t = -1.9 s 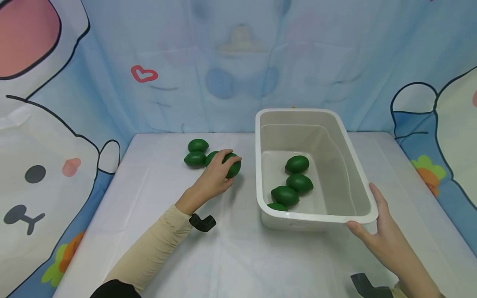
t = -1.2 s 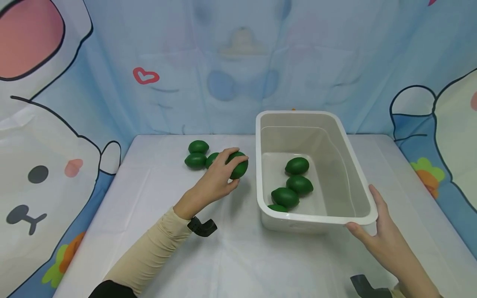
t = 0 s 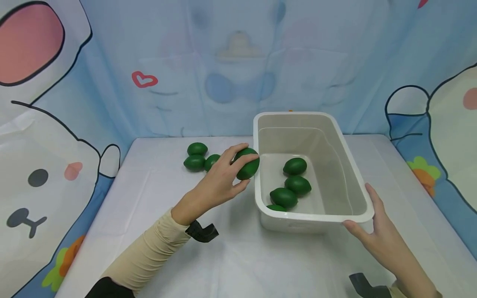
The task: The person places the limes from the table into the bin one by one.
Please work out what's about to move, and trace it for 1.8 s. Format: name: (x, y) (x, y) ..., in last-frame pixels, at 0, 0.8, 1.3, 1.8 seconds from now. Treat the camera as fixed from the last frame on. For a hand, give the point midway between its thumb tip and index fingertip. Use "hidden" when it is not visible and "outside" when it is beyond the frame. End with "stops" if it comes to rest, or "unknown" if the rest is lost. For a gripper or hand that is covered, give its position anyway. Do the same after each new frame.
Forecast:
green lime: (247, 163) (268, 171) (274, 195) (274, 195)
left hand: (266, 167) (286, 177) (297, 174) (271, 168)

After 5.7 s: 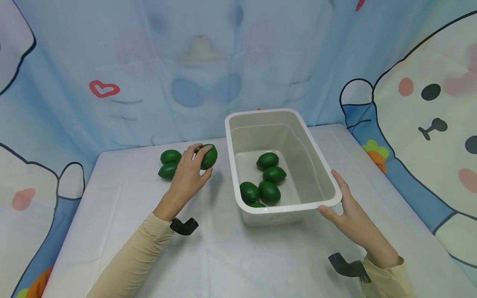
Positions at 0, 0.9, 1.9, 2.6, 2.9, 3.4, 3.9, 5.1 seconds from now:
green lime: (206, 156) (228, 155) (243, 150) (243, 159) stops
left hand: (226, 156) (246, 157) (262, 153) (257, 148) (252, 148) (234, 143) (205, 133) (196, 146)

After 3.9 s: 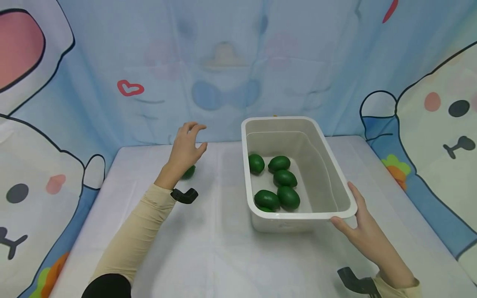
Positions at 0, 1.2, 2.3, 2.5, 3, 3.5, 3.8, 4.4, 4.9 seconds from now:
green lime: (187, 157) (187, 157) (189, 154) (189, 153) (189, 153) (189, 152) (189, 150) (193, 144) (199, 140)
left hand: (221, 136) (210, 148) (209, 154) (209, 154) (208, 154) (208, 152) (209, 149) (213, 143) (220, 138)

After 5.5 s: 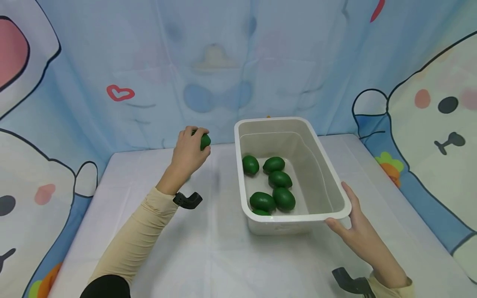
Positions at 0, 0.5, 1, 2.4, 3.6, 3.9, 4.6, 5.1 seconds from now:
green lime: (201, 141) (216, 141) (237, 145) (257, 184) stops
left hand: (223, 139) (239, 141) (260, 146) (264, 141) (221, 148) (213, 151) (202, 160) (197, 168)

